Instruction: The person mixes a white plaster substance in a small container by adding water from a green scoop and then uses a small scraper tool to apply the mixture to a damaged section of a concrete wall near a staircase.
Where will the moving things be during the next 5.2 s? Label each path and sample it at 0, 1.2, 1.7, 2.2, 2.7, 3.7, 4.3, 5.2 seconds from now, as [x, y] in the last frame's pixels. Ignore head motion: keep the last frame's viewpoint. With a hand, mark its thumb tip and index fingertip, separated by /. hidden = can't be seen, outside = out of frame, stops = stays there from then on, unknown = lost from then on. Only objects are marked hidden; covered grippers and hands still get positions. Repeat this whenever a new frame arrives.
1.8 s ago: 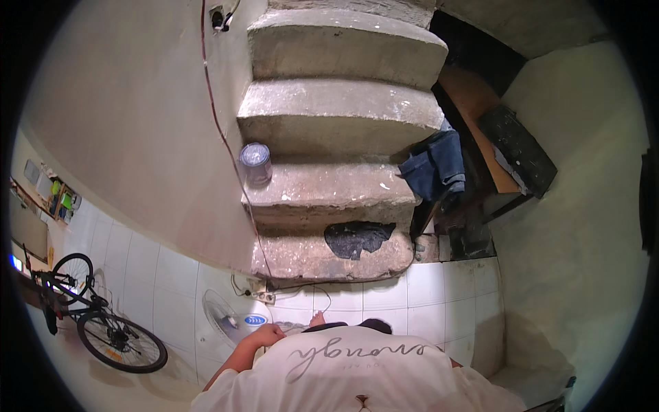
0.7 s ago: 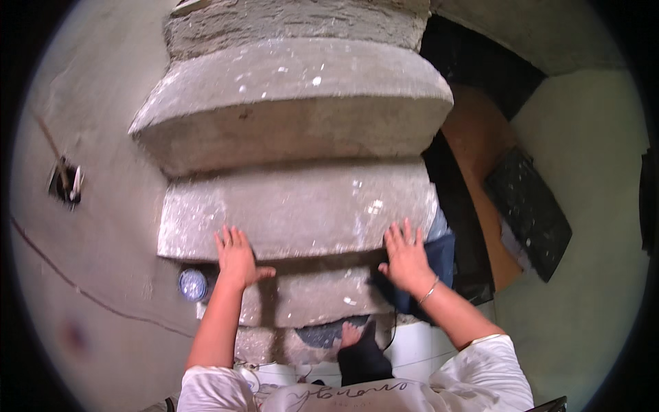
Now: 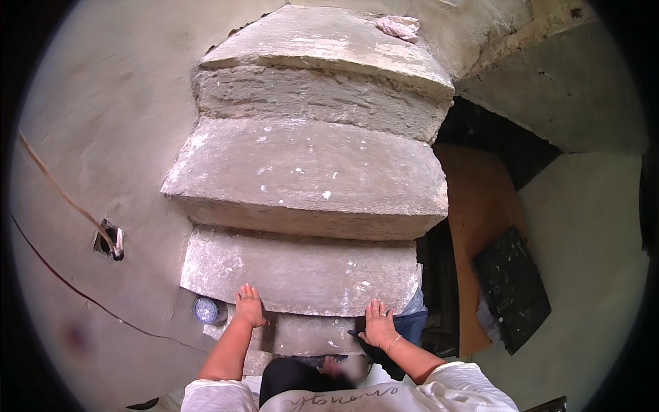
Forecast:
left hand: [266, 322]/[250, 287] [278, 291]/[282, 283] [252, 284]/[251, 280] [274, 73]/[253, 63] [269, 97]/[246, 82] [244, 102]/[244, 97] [207, 52]/[200, 58] [204, 12]/[197, 24]
right hand: [359, 332]/[369, 304] [397, 197]/[424, 178] [392, 194]/[417, 182] [381, 162]/[403, 173] [379, 105]/[394, 92] [375, 109]/[392, 106] [360, 9]/[372, 23] unknown

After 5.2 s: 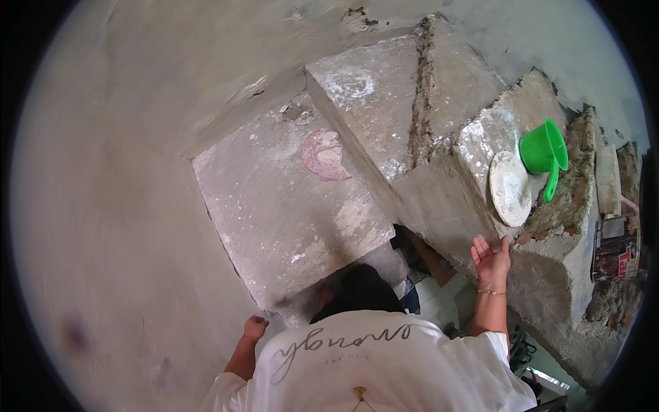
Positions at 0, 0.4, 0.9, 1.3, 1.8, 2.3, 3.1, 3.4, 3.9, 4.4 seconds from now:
left hand: [269, 323]/[263, 322] [257, 299]/[254, 301] [259, 163]/[252, 159] [284, 171]/[276, 175] [189, 187]/[181, 187] [254, 118]/[246, 115] [280, 95]/[270, 94] [276, 93]/[271, 91] [255, 133]/[244, 139] [256, 137]/[248, 147]
right hand: [508, 234]/[487, 240] [505, 228]/[493, 231] [505, 242]/[490, 247] [489, 258]/[474, 267] [480, 252]/[467, 257] [480, 266]/[466, 274] [408, 319]/[410, 327] [391, 290]/[392, 286] [483, 174]/[478, 182] [494, 148]/[491, 153]

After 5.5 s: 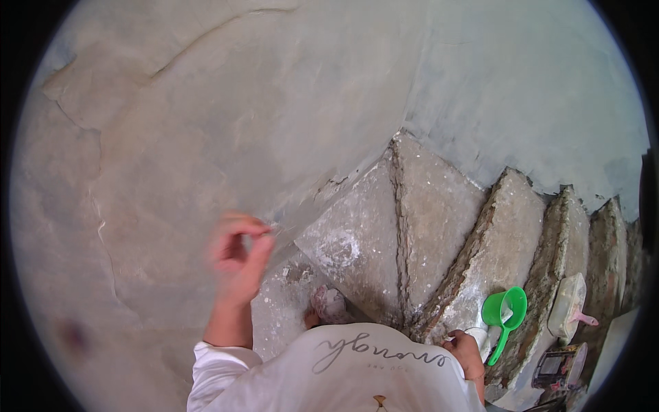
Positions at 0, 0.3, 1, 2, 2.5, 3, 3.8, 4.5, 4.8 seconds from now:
round white plaster-covered lid: [478, 341] [478, 341] [478, 341] [478, 341] [478, 341] [478, 341] [478, 341] [452, 354] [453, 356]

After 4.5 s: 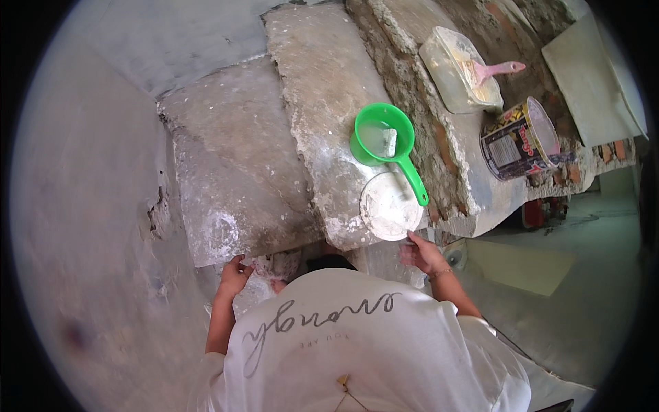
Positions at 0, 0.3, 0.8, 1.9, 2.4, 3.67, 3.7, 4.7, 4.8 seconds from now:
round white plaster-covered lid: [391, 206] [393, 210] [362, 223] [351, 219] stops
brown Tango tub of plaster powder: [520, 140] [520, 140] [520, 140] [520, 140] [520, 140] [308, 223] [302, 224] [210, 220] [193, 220]
putty scraper with purple-black handle: [560, 159] [560, 159] [560, 159] [560, 159] [560, 159] [335, 238] [326, 237] [247, 251] [232, 265]
left hand: [253, 268]/[242, 258] [253, 276]/[242, 265] [243, 292]/[232, 282] [260, 277]/[249, 266] [259, 271]/[248, 260] [256, 280]/[232, 206] [250, 281]/[226, 206] [225, 289]/[138, 242] [215, 287]/[126, 252]
right hand: [409, 237]/[406, 245] [404, 233]/[401, 235] [381, 247]/[380, 244] [462, 231]/[497, 204] [495, 225]/[507, 209] [360, 236]/[347, 208] [345, 239]/[330, 208] [265, 254]/[269, 231] [261, 267]/[261, 251]

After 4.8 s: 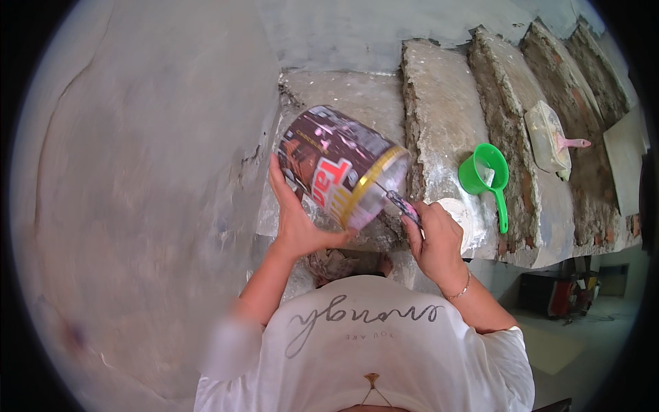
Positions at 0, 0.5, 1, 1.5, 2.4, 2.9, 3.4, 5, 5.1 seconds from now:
green plastic water scoop: [484, 171] [484, 171] [484, 171] [484, 172] [502, 213] [496, 231] [492, 232] [494, 226] [496, 220]
brown Tango tub of plaster powder: [342, 167] [326, 162] [359, 195] [358, 206] [341, 208] [341, 211] [347, 201] [362, 202] [363, 202]
putty scraper with purple-black handle: [398, 203] [383, 202] [382, 218] [368, 228] [348, 230] [348, 234] [352, 228] [364, 229] [364, 229]
left hand: [349, 226]/[272, 156] [345, 211]/[266, 154] [346, 223]/[298, 179] [331, 235]/[293, 197] [307, 237]/[281, 202] [308, 236]/[285, 200] [312, 223]/[294, 189] [327, 223]/[310, 191] unknown
right hand: [406, 220]/[414, 206] [397, 220]/[402, 205] [421, 223]/[424, 206] [493, 210]/[504, 211] [507, 250]/[508, 260] [498, 268]/[504, 278] [494, 268]/[503, 278] [497, 263]/[502, 268] [500, 257]/[498, 266]

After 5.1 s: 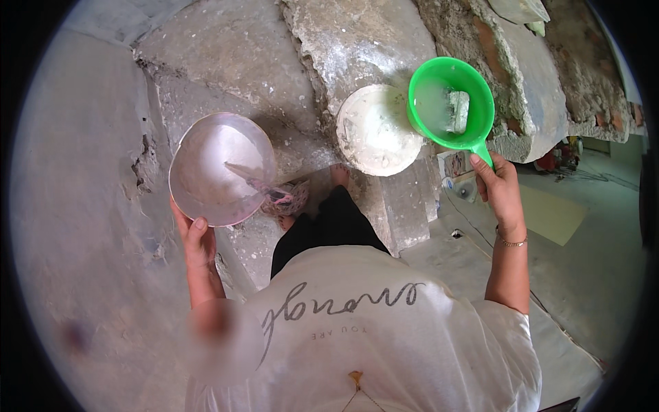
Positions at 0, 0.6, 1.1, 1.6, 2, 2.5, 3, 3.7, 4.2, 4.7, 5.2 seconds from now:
green plastic water scoop: [451, 105] [401, 22] [388, 6] stops
brown Tango tub of plaster powder: [224, 168] [225, 172] [224, 171] [245, 139] [212, 136] [242, 129] [274, 128] [308, 132] [305, 128] [275, 123] [264, 129]
putty scraper with purple-black handle: [262, 184] [263, 186] [261, 183] [292, 155] [288, 157] [303, 109] [329, 153] [370, 152] [415, 149] [437, 144] [438, 140]
right hand: [472, 156]/[471, 165] [422, 49]/[430, 69] [403, 31]/[407, 48] [335, 139]/[342, 137] [306, 175]/[319, 162] [325, 121]/[326, 108] [342, 144]/[340, 154] [398, 148]/[389, 154] [444, 155]/[433, 159] [461, 158]/[456, 158] [465, 171]/[467, 161]

